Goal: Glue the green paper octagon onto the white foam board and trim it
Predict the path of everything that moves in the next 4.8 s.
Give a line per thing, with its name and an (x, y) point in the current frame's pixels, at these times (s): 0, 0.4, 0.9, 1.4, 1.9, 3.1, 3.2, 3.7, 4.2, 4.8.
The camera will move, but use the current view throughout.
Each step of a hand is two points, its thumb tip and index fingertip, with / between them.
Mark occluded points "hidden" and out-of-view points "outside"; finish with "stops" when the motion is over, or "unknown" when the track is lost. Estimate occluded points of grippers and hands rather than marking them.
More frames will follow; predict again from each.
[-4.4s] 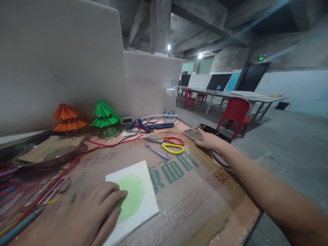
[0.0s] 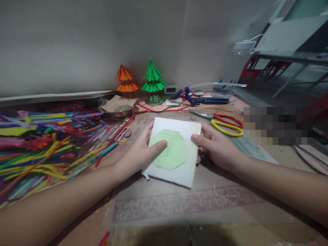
white foam board: (173, 152) (176, 144) (173, 147) (171, 150) (172, 155) (169, 152) (170, 152) stops
green paper octagon: (169, 149) (173, 142) (168, 147) (168, 146) (169, 146) (169, 148) (169, 148) (166, 149) (166, 150) (168, 149)
left hand: (168, 139)/(159, 122) (173, 167)/(170, 139) (172, 163)/(170, 141) (171, 166)/(171, 147) (170, 175)/(171, 148) (171, 166)/(166, 154) (172, 169)/(167, 155) (166, 181)/(170, 142) (171, 168)/(171, 142) (162, 148)/(170, 149)
right hand: (188, 137)/(184, 130) (187, 134)/(187, 125) (187, 134)/(185, 127) (184, 136)/(182, 126) (186, 134)/(182, 129) (186, 147)/(179, 142) (186, 148)/(178, 143) (189, 150)/(183, 151) (187, 150)/(182, 151) (191, 225)/(181, 225)

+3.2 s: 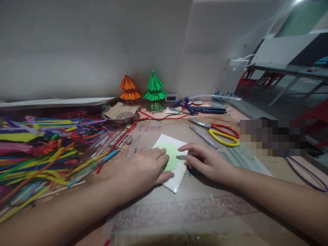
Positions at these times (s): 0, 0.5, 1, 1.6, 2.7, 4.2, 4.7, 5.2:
green paper octagon: (169, 157) (167, 159) (167, 159) (169, 159) (168, 153) (171, 150) (169, 146) (169, 148)
left hand: (171, 177)/(167, 163) (166, 189)/(170, 150) (171, 177)/(171, 151) (162, 157)/(169, 157) unknown
right hand: (185, 157)/(178, 152) (188, 159)/(182, 160) (186, 159)/(181, 161) (189, 235)/(179, 234) (185, 153)/(185, 159) (186, 154)/(183, 157) (190, 116)/(191, 108) (183, 110)/(186, 110)

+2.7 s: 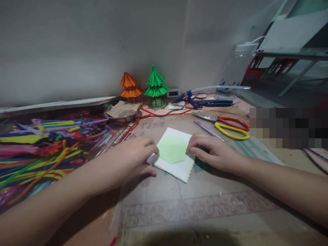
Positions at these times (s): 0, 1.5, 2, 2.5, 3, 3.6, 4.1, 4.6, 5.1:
white foam board: (173, 152) (175, 156) (175, 150) (175, 151) (174, 150) (162, 148) (165, 152) (168, 155) (166, 156)
green paper octagon: (172, 149) (175, 146) (173, 142) (173, 144) (172, 143) (164, 140) (164, 144) (165, 147) (163, 152)
blue hot glue gun: (187, 97) (187, 97) (187, 97) (189, 95) (205, 100) (212, 130) (205, 136) (195, 142) (185, 148)
right hand: (190, 149)/(190, 154) (192, 149)/(188, 153) (194, 109)/(194, 101) (186, 104)/(189, 104) (192, 113)/(194, 116) (199, 140)/(198, 142) (199, 143)/(198, 146) unknown

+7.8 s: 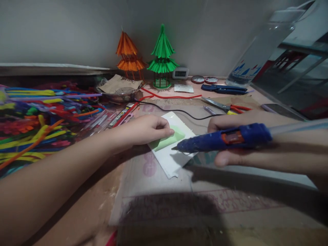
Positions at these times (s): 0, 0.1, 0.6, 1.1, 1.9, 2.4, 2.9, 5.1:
right hand: (203, 163)/(211, 150) (196, 167)/(206, 153) (178, 161)/(187, 147) (178, 163)/(188, 148) (198, 151)/(202, 145) unknown

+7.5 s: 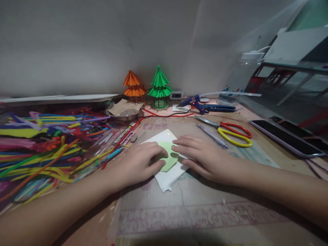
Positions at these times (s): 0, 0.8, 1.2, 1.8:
left hand: (163, 161)/(165, 158) (161, 173)/(164, 167) (161, 172)/(156, 171) (164, 168)/(167, 148)
right hand: (182, 161)/(171, 150) (179, 171)/(166, 163) (179, 169)/(172, 164) (182, 163)/(168, 158)

